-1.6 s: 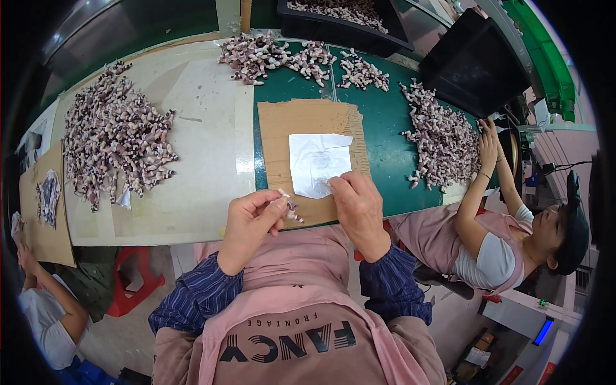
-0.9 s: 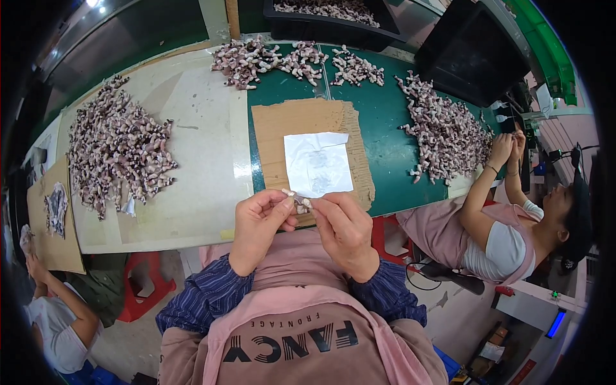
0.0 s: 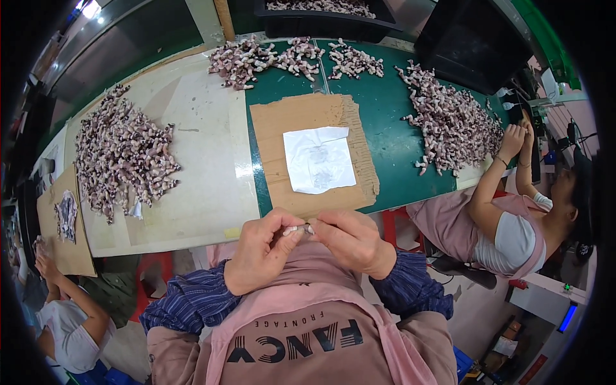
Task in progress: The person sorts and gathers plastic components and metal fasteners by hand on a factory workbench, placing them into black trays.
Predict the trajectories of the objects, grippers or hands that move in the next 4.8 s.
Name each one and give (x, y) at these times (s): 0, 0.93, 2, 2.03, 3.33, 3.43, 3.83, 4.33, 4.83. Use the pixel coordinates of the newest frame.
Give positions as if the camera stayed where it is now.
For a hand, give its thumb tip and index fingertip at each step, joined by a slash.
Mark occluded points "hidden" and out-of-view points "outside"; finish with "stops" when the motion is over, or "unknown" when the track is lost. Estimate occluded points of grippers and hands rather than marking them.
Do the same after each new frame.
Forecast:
small white figurine limb: hidden hidden (365, 90) (365, 85) (356, 47) (355, 46) (367, 48) (361, 45) hidden
bunch of small plastic limbs: (354, 62) (354, 62) (354, 62) (354, 62) (346, 70) (347, 75) (355, 74) (363, 69) (371, 64)
left hand: (299, 230)/(297, 225) (113, 130)/(111, 117) (227, 112)/(228, 99) (226, 113)/(227, 100) (325, 77)/(338, 49) (333, 75)/(344, 51) (351, 98)/(355, 52) (351, 59)/(352, 48) (368, 45)/(368, 44)
right hand: (313, 236)/(316, 224) (354, 81)/(352, 74) (364, 98)/(368, 96) (366, 92)/(370, 91) (356, 52)/(357, 53) (357, 50)/(357, 52) (365, 51)/(362, 53) (362, 48)/(363, 49) (384, 54)/(381, 51)

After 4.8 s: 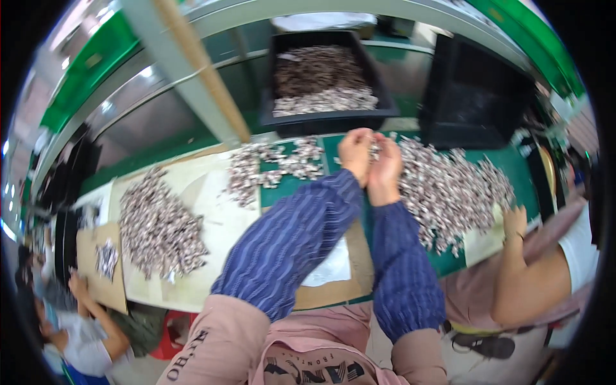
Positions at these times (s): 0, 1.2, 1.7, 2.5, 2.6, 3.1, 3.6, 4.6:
small white figurine limb: hidden hidden hidden hidden hidden (379, 140) (370, 149) (352, 168)
bunch of small plastic limbs: (373, 151) (243, 161) (244, 184) (236, 182) stops
small heap of purple and white figurines: (269, 166) (269, 166) (269, 166) (288, 151) (292, 149) (299, 150) (298, 161) (298, 161)
left hand: (369, 131)/(370, 129) (248, 158)/(245, 150) (237, 168)/(240, 165) (332, 173)/(344, 157) (329, 176)/(341, 158) (351, 189)/(363, 148) (369, 179)/(364, 161) (272, 117)/(283, 124)
right hand: (385, 138)/(383, 136) (251, 153)/(251, 156) (246, 163)/(247, 166) (361, 149)/(361, 150) (362, 154)/(363, 154) (380, 147)/(381, 150) (407, 168)/(404, 171) (356, 172)/(354, 175)

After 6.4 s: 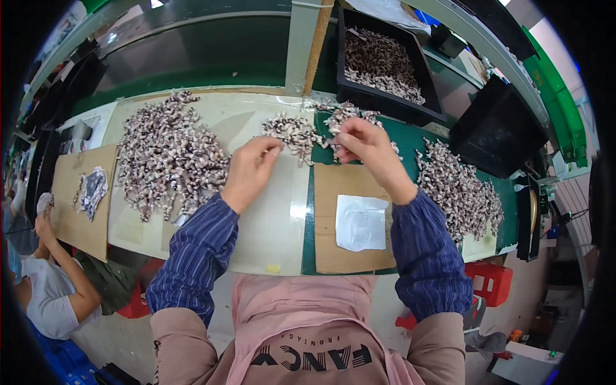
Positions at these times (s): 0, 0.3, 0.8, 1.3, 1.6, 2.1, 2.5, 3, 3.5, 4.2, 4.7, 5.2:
small white figurine limb: hidden (392, 178) (375, 218) (366, 238) (365, 240) (360, 252) (353, 256) (347, 263) (345, 267) (342, 272) hidden hidden
purple and white toy figurine: hidden hidden hidden (326, 243) (333, 255) (340, 252) (342, 256) (339, 263) (339, 267) (336, 270) (249, 200) (167, 151)
left hand: (275, 147)/(281, 144) (300, 156)/(291, 155) (293, 140)/(287, 137) (319, 241)/(326, 236) (326, 254)/(331, 250) (334, 254)/(336, 252) (335, 255)/(335, 256) (335, 259)/(334, 262) (335, 265)/(334, 267) (333, 266)/(327, 277) (245, 195)/(242, 199) (171, 149)/(166, 149)
right hand: (335, 134)/(334, 136) (393, 183)/(391, 182) (378, 224)/(379, 220) (374, 243)/(374, 238) (372, 243)/(372, 238) (368, 255)/(369, 249) (360, 262)/(362, 254) (352, 267)/(355, 260) (353, 274)/(352, 265) (346, 278)/(348, 270) (381, 205)/(380, 198) (397, 164)/(399, 158)

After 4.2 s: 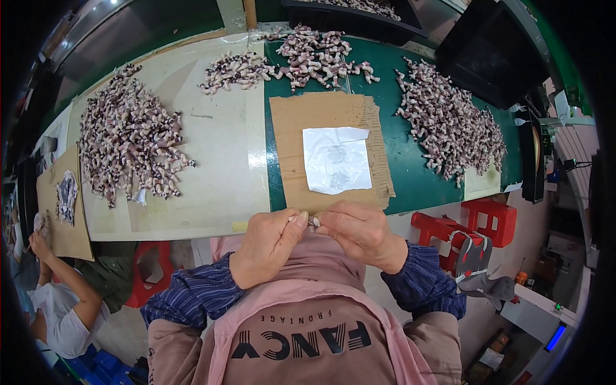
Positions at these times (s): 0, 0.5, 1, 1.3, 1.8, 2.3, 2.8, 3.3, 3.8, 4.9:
purple and white toy figurine: (309, 221) (199, 156) (114, 131) hidden hidden hidden hidden hidden hidden hidden
bunch of small plastic limbs: (236, 72) (236, 72) (236, 72) (236, 72) (236, 72) (256, 70) (250, 94) (234, 101) stops
purple and white toy figurine: hidden hidden (368, 79) (372, 83) (367, 76) (368, 80) (370, 83) (341, 121) (268, 177) (259, 186)
small white figurine limb: hidden hidden hidden hidden hidden hidden hidden (237, 117) hidden (358, 165)
left hand: (304, 217)/(301, 229) (191, 151)/(193, 157) (118, 128)/(114, 129) (121, 119)/(113, 114) (249, 87)/(232, 53) (271, 88)/(267, 71) (252, 105)/(254, 94) (227, 116)/(253, 112) (257, 162)/(275, 153) (257, 185)/(266, 171)
right hand: (323, 229)/(324, 219) (359, 135)/(357, 127) (376, 89)/(377, 82) (381, 87)/(381, 84) (374, 81)/(374, 79) (376, 84)/(375, 79) (380, 91)/(378, 86) (353, 128)/(354, 119) (283, 198)/(282, 188) (358, 171)/(359, 167)

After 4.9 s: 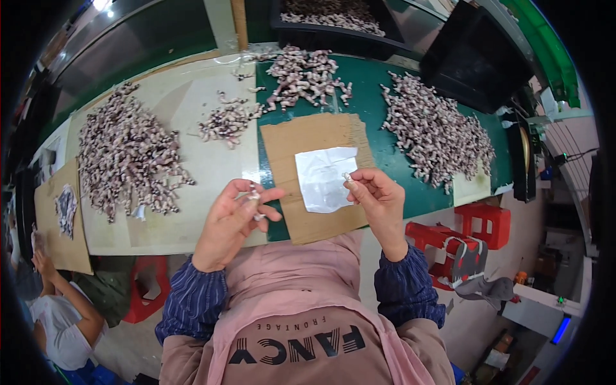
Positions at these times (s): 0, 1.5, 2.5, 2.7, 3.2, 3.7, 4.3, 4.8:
bunch of small plastic limbs: (229, 121) (229, 121) (229, 121) (229, 121) (229, 121) (229, 121) (246, 103) (244, 111)
purple and white toy figurine: (254, 200) (306, 219) (304, 230) (281, 209) hidden hidden hidden hidden
small white figurine limb: (347, 178) (330, 213) (309, 229) (293, 211) hidden hidden hidden hidden
left hand: (253, 199)/(261, 186) (297, 214)/(302, 214) (296, 223)/(299, 225) (258, 196)/(261, 197) (98, 143)/(96, 137) (248, 139)/(239, 95) (253, 110)/(254, 95) (250, 117)/(250, 101)
right hand: (348, 184)/(348, 180) (337, 217)/(339, 209) (315, 234)/(314, 225) (315, 206)/(313, 198) (344, 93)/(340, 82) (337, 105)/(345, 78) (349, 95)/(354, 72) (328, 28)/(349, 14)

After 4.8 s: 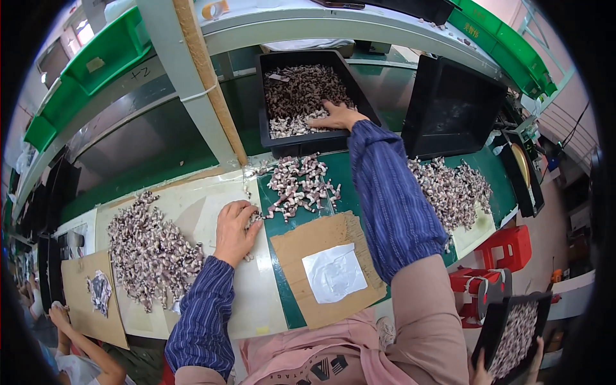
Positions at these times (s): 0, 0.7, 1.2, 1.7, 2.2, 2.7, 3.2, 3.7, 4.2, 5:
bunch of small plastic limbs: (252, 221) (236, 223) stops
small heap of purple and white figurines: (300, 184) (290, 175) (264, 176) (263, 177) (272, 181) stops
handful of small plastic parts: hidden hidden (322, 120) (337, 102) (353, 162) (339, 181) (347, 179) stops
left hand: (259, 224)/(256, 210) (339, 202)/(342, 191) (312, 204)/(309, 192) (312, 205)/(309, 194) (310, 204)/(307, 192) (308, 205)/(309, 192) (300, 207)/(305, 196) (230, 238)/(231, 231) (247, 233)/(249, 224) (267, 214)/(266, 210)
right hand: (311, 123)/(328, 100) (312, 132)/(314, 114) (314, 126)/(312, 112) (325, 88)/(325, 86) (346, 160)/(340, 148) (337, 186)/(329, 161) (362, 202)/(352, 197) (361, 199)/(361, 197) (381, 224)/(381, 221) (382, 254)/(386, 252)

